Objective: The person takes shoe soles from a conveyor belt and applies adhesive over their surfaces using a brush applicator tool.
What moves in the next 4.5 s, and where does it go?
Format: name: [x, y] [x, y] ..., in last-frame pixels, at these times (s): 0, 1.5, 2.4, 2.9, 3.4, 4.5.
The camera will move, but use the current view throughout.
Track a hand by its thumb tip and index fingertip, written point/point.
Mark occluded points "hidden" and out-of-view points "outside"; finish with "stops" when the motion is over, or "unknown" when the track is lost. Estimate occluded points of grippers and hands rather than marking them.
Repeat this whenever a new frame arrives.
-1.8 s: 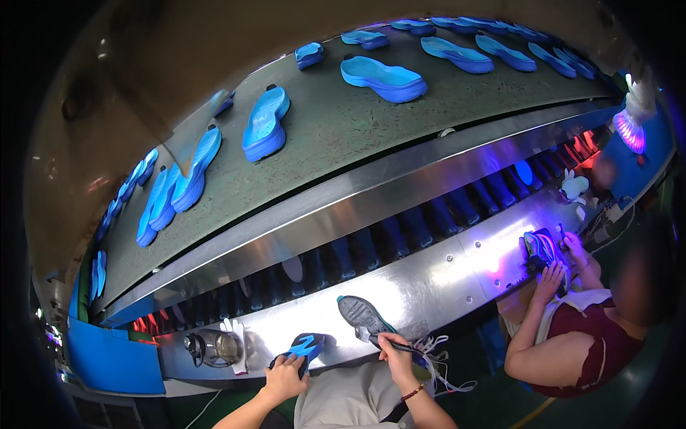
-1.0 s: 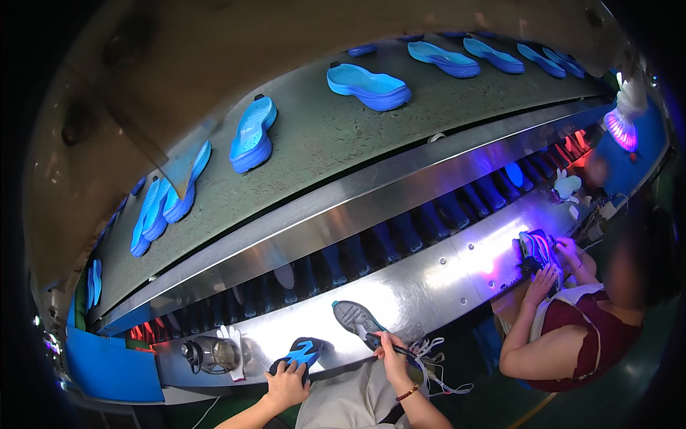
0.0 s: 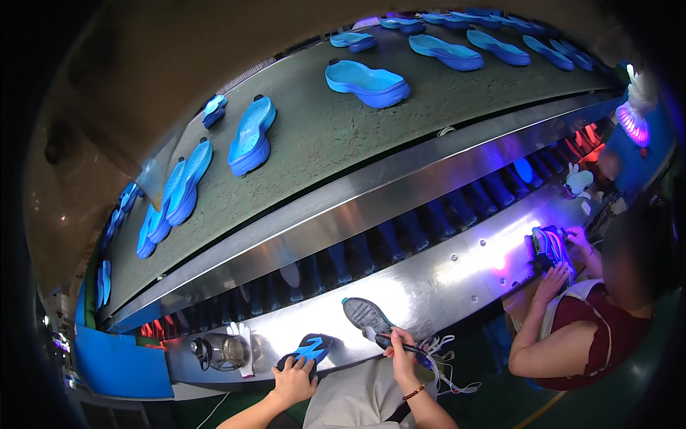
black-handled adhesive brush: [396, 343] [385, 309] [371, 334] [387, 341] [384, 340] [346, 336]
blue shoe sole: [307, 353] [210, 369] [99, 293] hidden hidden hidden
blue shoe sole: [148, 223] [148, 223] [154, 227] [215, 193] [232, 152] [315, 341]
blue shoe sole: [166, 202] [166, 202] [158, 227] [225, 185] [255, 143] [220, 189]
blue shoe sole: [190, 182] [190, 182] [190, 182] [267, 160] [297, 119] [252, 170]
blue shoe sole: [252, 135] [252, 135] [252, 135] [252, 135] [339, 102] [248, 182]
left hand: [315, 381]/[310, 362] [198, 381]/[215, 368] [162, 239]/[155, 220] [205, 209]/[201, 199] [218, 177]/[220, 168] [264, 332]/[321, 328]
right hand: [395, 333]/[392, 330] [392, 301]/[385, 302] [379, 327]/[371, 325] [395, 336]/[387, 334] [372, 330]/[363, 327] [346, 336]/[341, 325]

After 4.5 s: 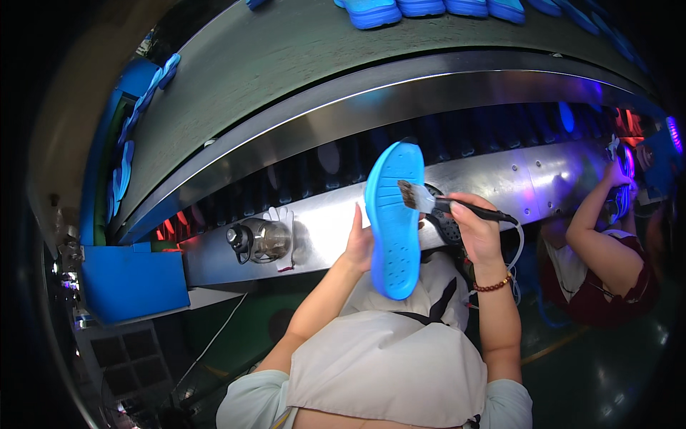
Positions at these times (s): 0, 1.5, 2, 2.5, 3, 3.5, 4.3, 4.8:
black-handled adhesive brush: [456, 207] [435, 235] [431, 243] [442, 241] [429, 251] [436, 262] [452, 270] [415, 297]
blue shoe sole: [394, 220] [395, 223] [355, 201] [368, 177] [383, 151] [413, 226] [346, 215] [349, 213]
left hand: [348, 202]/[408, 204] [342, 202]/[401, 192] [305, 203]/[372, 174] unknown
right hand: [456, 207]/[451, 195] [416, 246]/[408, 232] [416, 256]/[406, 242] [426, 251]/[421, 239] [416, 260]/[409, 242] [426, 276]/[416, 265] [439, 278]/[432, 260] [405, 286]/[402, 280]

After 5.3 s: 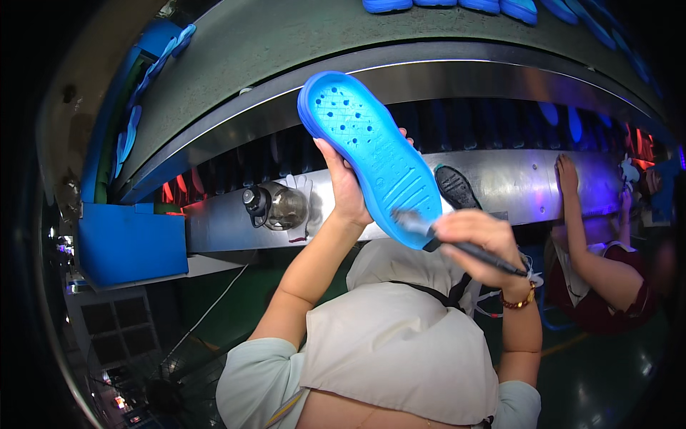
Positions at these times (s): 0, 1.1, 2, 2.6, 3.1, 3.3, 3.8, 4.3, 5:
black-handled adhesive brush: [461, 243] [456, 223] [489, 225] [463, 207] [442, 231] [440, 215] [434, 173] [472, 227] [496, 173]
blue shoe sole: [372, 159] [425, 112] [428, 197] [432, 177] [408, 180] [396, 188] [173, 139] [139, 123] [139, 123]
blue shoe sole: [387, 5] [387, 5] [387, 5] [387, 5] [387, 5] [387, 5] [387, 5] outside [289, 105]
left hand: [308, 144]/[385, 121] [363, 137]/[404, 124] [416, 176]/[428, 189] [403, 167]/[430, 171] [382, 169]/[409, 175] [347, 196]/[377, 193] [131, 176]/[141, 146] [327, 7]/outside [267, 184]/[285, 158]
right hand: [448, 251]/[444, 235] [443, 231]/[439, 217] [486, 230]/[476, 222] [457, 215]/[449, 203] [427, 227]/[427, 217] [445, 212]/[438, 210] [456, 177]/[444, 168] [477, 225]/[471, 219] [492, 173]/[489, 164]

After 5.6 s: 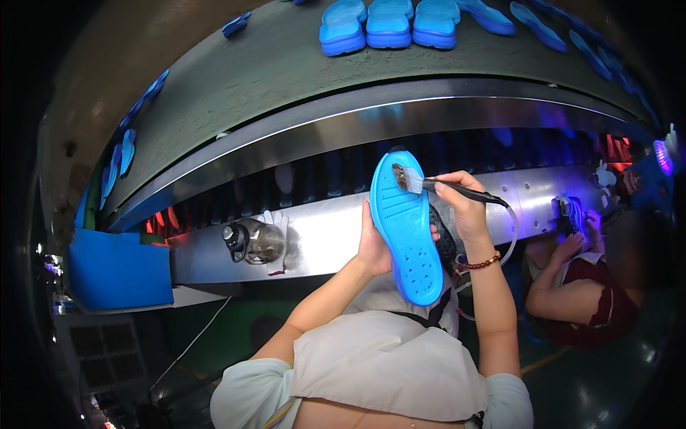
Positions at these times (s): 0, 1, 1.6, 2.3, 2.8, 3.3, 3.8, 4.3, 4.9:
black-handled adhesive brush: [448, 188] [452, 228] [446, 263] [434, 250] [353, 282] [306, 291] [321, 289] [343, 255] [370, 247]
blue shoe sole: [406, 227] [404, 232] [361, 191] [381, 170] [340, 216] [281, 248] [275, 242] [308, 233] [317, 215]
left hand: [360, 201]/[426, 206] [360, 198]/[424, 205] [303, 193]/[378, 172] [331, 211]/[395, 185] [289, 232]/[326, 220] [238, 235]/[274, 237] [227, 227]/[256, 231] [259, 208]/[312, 198] [260, 206]/[319, 175]
right hand: [438, 186]/[437, 182] [439, 230]/[435, 219] [431, 269]/[429, 257] [434, 251]/[428, 239] [349, 293]/[334, 282] [305, 301]/[291, 292] [315, 296]/[304, 283] [335, 258]/[334, 248] [356, 256]/[350, 243]

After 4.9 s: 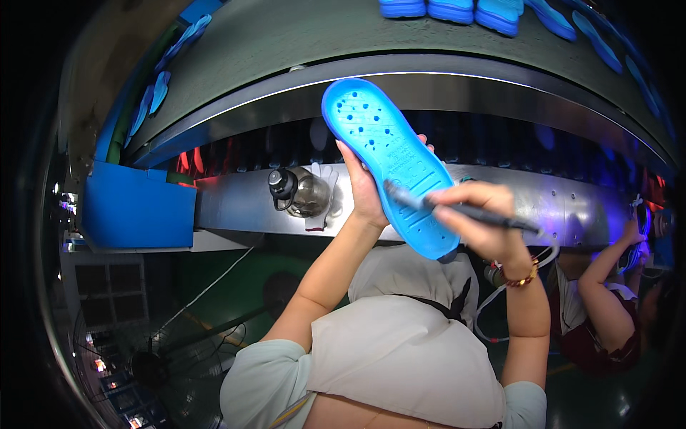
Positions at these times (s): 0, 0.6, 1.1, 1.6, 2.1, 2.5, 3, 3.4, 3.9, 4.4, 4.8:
black-handled adhesive brush: [459, 208] [508, 227] [503, 231] [514, 246] [515, 251] [547, 228] [554, 198] [505, 229] [509, 183] [495, 197] [501, 222]
blue shoe sole: [391, 168] [436, 126] [483, 111] [494, 102] [507, 195] [501, 196] [500, 201] [447, 193] [371, 207] [171, 87] [171, 87]
blue shoe sole: [403, 8] [403, 8] [403, 8] [403, 8] [403, 8] [403, 8] [403, 8] [403, 8] [403, 8] [403, 8] outside
left hand: [332, 146]/[403, 126] [365, 95]/[437, 87] [433, 133]/[466, 123] [435, 109]/[463, 105] [487, 166]/[488, 182] [470, 164]/[468, 183] [463, 184]/[483, 195] [410, 185]/[435, 192] [334, 211]/[366, 202] [177, 105]/[191, 83] [361, 13]/[348, 12]
right hand: [441, 215]/[438, 199] [493, 237]/[492, 220] [491, 233]/[490, 218] [490, 252]/[491, 237] [507, 255]/[502, 247] [535, 233]/[532, 222] [548, 191]/[543, 188] [497, 227]/[491, 223] [519, 181]/[512, 177] [503, 193]/[497, 190] [501, 212]/[496, 208]

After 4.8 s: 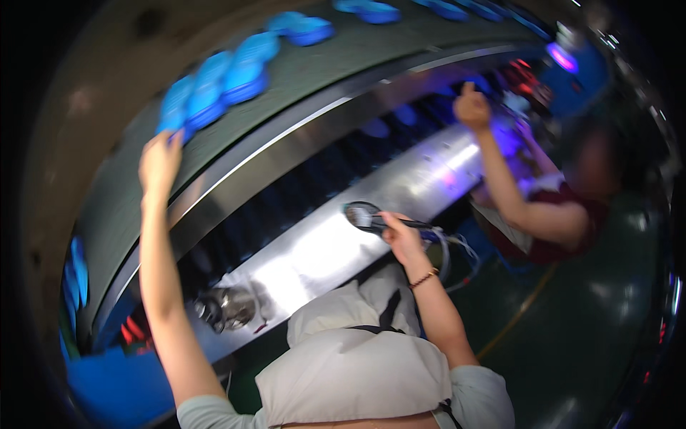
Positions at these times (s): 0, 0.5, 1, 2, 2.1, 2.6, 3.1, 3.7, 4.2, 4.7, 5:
black-handled adhesive brush: [393, 222] [381, 213] [380, 216] [392, 202] [381, 212] [391, 215] [405, 240] [400, 227] [391, 233] [421, 260] [436, 249]
blue shoe sole: [175, 109] [170, 215] [302, 250] [346, 240] [356, 240] [328, 220] [292, 213] [289, 202] [346, 186] [375, 224] [365, 244]
left hand: [180, 132]/[172, 135] [172, 282]/[178, 258] [253, 260]/[305, 230] [300, 226]/[359, 214] [307, 222]/[364, 207] [275, 226]/[331, 193] [241, 235]/[295, 186] [232, 221]/[295, 173] [307, 217]/[331, 196] [341, 218]/[359, 222] [342, 230]/[357, 238]
right hand: [387, 214]/[381, 215] [376, 208]/[369, 207] [380, 224]/[372, 210] [378, 209]/[371, 203] [367, 219]/[361, 212] [378, 225]/[370, 214] [390, 253]/[381, 242] [395, 236]/[387, 226] [385, 243]/[376, 232] [415, 274]/[405, 269] [423, 264]/[410, 259]

